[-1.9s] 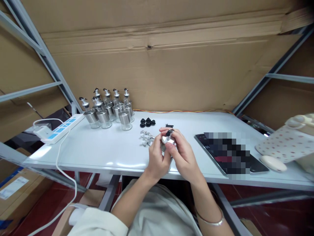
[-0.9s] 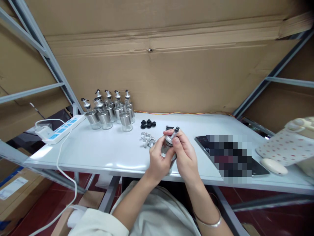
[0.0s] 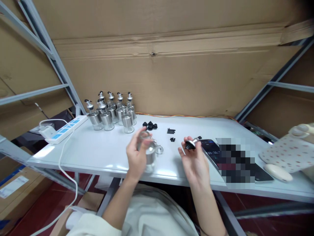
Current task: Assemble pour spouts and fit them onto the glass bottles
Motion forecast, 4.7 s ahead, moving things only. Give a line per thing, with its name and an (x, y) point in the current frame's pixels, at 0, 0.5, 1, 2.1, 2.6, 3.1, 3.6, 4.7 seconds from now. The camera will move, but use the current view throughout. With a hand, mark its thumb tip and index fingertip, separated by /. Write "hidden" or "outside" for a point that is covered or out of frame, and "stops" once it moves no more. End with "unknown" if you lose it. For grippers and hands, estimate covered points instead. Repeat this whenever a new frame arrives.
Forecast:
glass bottle with steel sleeve: (149, 155) (111, 123) (116, 121) stops
silver pour spout: (191, 144) (178, 152) (177, 151) (168, 158) (166, 162) stops
black spout lever: (198, 138) (183, 146) (183, 147) (167, 152) (168, 160) (167, 160) (165, 154) (167, 157)
black spout stopper: (189, 146) (177, 154) (175, 154) hidden hidden hidden hidden hidden
left hand: (145, 138)/(144, 129) (111, 109)/(109, 106) (114, 110)/(115, 106) (171, 155)/(171, 156) (168, 153)/(166, 160) (168, 152)/(165, 160) (175, 163)/(166, 160) (177, 168)/(173, 162)
right hand: (198, 140)/(190, 139) (180, 148)/(178, 147) (178, 149)/(175, 146) (173, 163)/(170, 155) (170, 164)/(166, 154) (170, 164)/(164, 153) (173, 161)/(166, 154) (174, 161)/(168, 156)

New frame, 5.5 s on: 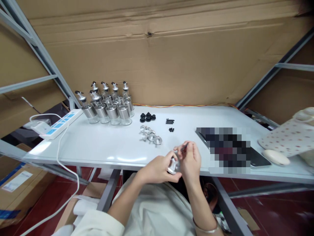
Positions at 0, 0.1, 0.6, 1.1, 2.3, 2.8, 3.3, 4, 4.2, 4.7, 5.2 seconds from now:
silver pour spout: (172, 166) (167, 155) (167, 155) (168, 156) (168, 150) (168, 152) stops
black spout lever: (183, 149) (179, 148) (175, 124) (172, 122) (169, 122) stops
small black spout cap: hidden hidden hidden hidden hidden hidden hidden (184, 134) (178, 132) (176, 131) (175, 130)
left hand: (179, 169)/(174, 158) (178, 166)/(172, 157) (178, 161)/(171, 154) (178, 163)/(171, 155) (178, 156)/(170, 153) (171, 153)/(167, 152) (173, 156)/(172, 153) (171, 153)/(170, 155) (171, 153)/(170, 156) (172, 154)/(170, 156) (173, 156)/(169, 154)
right hand: (184, 144)/(178, 147) (186, 142)/(180, 147) (179, 122)/(177, 125) (176, 124)/(173, 125) (173, 142)/(166, 146) (174, 145)/(171, 150) (175, 143)/(174, 148) (182, 135)/(185, 137) (179, 135)/(177, 134) (178, 132)/(174, 132) (177, 132)/(176, 134)

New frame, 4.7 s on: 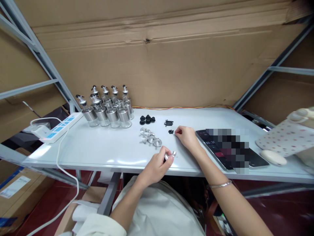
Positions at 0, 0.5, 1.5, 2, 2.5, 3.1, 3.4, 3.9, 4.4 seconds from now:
silver pour spout: (170, 156) (170, 155) (174, 150) (171, 153) (167, 162) (165, 156) (164, 160) (163, 157) (166, 156)
black spout stopper: hidden (165, 159) (170, 150) (168, 153) (161, 159) (162, 155) (159, 158) (158, 156) (162, 156)
left hand: (172, 156)/(170, 158) (173, 158)/(169, 156) (170, 154)/(171, 152) (164, 148)/(163, 158) (162, 148)/(158, 162) (157, 147)/(155, 160) (157, 145)/(152, 161) (155, 144)/(149, 159) (158, 150)/(157, 158)
right hand: (177, 134)/(174, 134) (177, 134)/(175, 136) (173, 142)/(177, 153) (171, 145)/(174, 160) (165, 164)/(170, 170) (165, 147)/(171, 162) (164, 158)/(167, 169) (166, 154)/(167, 165) (162, 145)/(173, 158)

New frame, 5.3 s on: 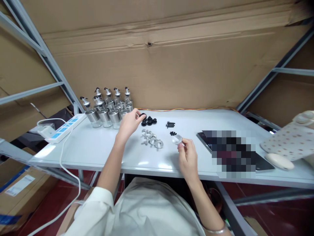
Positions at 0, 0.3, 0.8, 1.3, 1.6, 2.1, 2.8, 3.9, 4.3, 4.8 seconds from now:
silver pour spout: (177, 140) (172, 138) (167, 145) (162, 141) hidden hidden hidden hidden hidden hidden
black spout stopper: (143, 116) (154, 125) stops
pile of silver spouts: (152, 139) (152, 139) (152, 139) (154, 141) (150, 142) (148, 140) (144, 138) stops
glass bottle with steel sleeve: (104, 117) (104, 117) (104, 117) (104, 117) (104, 117) (104, 117) (104, 116) (163, 154) (167, 153) (169, 154)
silver pour spout: (98, 101) (98, 101) (98, 101) (98, 101) (98, 101) (98, 101) (97, 102) (165, 134) (170, 133) (171, 134)
black spout lever: (95, 97) (95, 97) (95, 97) (95, 97) (95, 97) (95, 97) hidden (165, 127) (171, 127) (173, 128)
left hand: (144, 116)/(141, 119) (153, 126)/(155, 124) (156, 124)/(157, 120) (158, 153)/(161, 138) (153, 151)/(156, 140) (149, 145)/(151, 134) (102, 101)/(103, 101) (165, 136)/(167, 132) (173, 139)/(175, 136) (175, 139)/(175, 134)
right hand: (180, 143)/(176, 142) (176, 142)/(173, 140) (173, 144)/(170, 144) (166, 147)/(161, 139) (156, 149)/(155, 138) (161, 147)/(162, 138) (170, 144)/(169, 139) (177, 143)/(173, 140) (175, 140)/(170, 128) (177, 136)/(170, 129)

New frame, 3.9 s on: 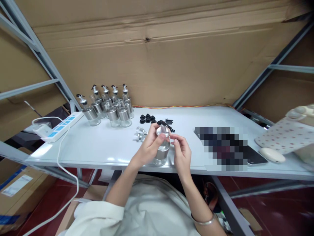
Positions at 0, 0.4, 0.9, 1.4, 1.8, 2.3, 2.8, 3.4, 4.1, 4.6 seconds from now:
glass bottle with steel sleeve: (161, 150) (166, 150) (168, 151) (168, 153) (167, 148) (103, 126) (102, 115) stops
silver pour spout: (163, 130) (169, 130) (169, 131) (172, 131) (199, 124) (180, 136) (175, 137) (165, 142) (159, 145) (158, 147)
black spout lever: (164, 124) (170, 124) (171, 124) (176, 120) (204, 116) (183, 129) (177, 130) (169, 138) (161, 138) (161, 142)
left hand: (164, 133)/(165, 129) (171, 136)/(174, 132) (173, 135)/(174, 131) (175, 136)/(174, 128) (173, 138)/(171, 127) (96, 102)/(98, 106) (98, 99)/(100, 100) (172, 162)/(169, 137) (162, 152)/(161, 146) (162, 155)/(161, 150)
right hand: (175, 140)/(171, 137) (173, 137)/(169, 125) (176, 133)/(168, 126) (180, 129)/(171, 125) (210, 121)/(196, 122) (184, 134)/(178, 134) (179, 135)/(173, 135) (167, 142)/(166, 144) (162, 144)/(160, 144) (161, 147)/(158, 136)

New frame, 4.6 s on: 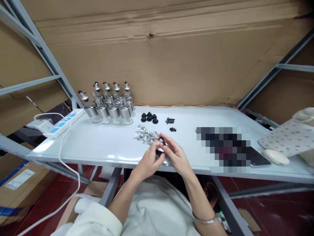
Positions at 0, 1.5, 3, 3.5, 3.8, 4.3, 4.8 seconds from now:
silver pour spout: (160, 146) (157, 147) (165, 145) (165, 145) (167, 152) (163, 147) (164, 147)
black spout lever: (162, 140) (173, 121) stops
small black spout cap: hidden hidden hidden (166, 140) (178, 135) (179, 133) (178, 130)
left hand: (164, 154)/(163, 149) (164, 152)/(159, 148) (163, 155)/(168, 158) (164, 155)/(167, 161) (164, 159)/(166, 167) (163, 157)/(166, 162) (163, 157)/(166, 162)
right hand: (163, 146)/(159, 135) (177, 124)/(174, 125) (165, 138)/(162, 142) (166, 138)/(163, 142) (180, 132)/(176, 136) (182, 135)/(177, 132) (182, 130)/(177, 130)

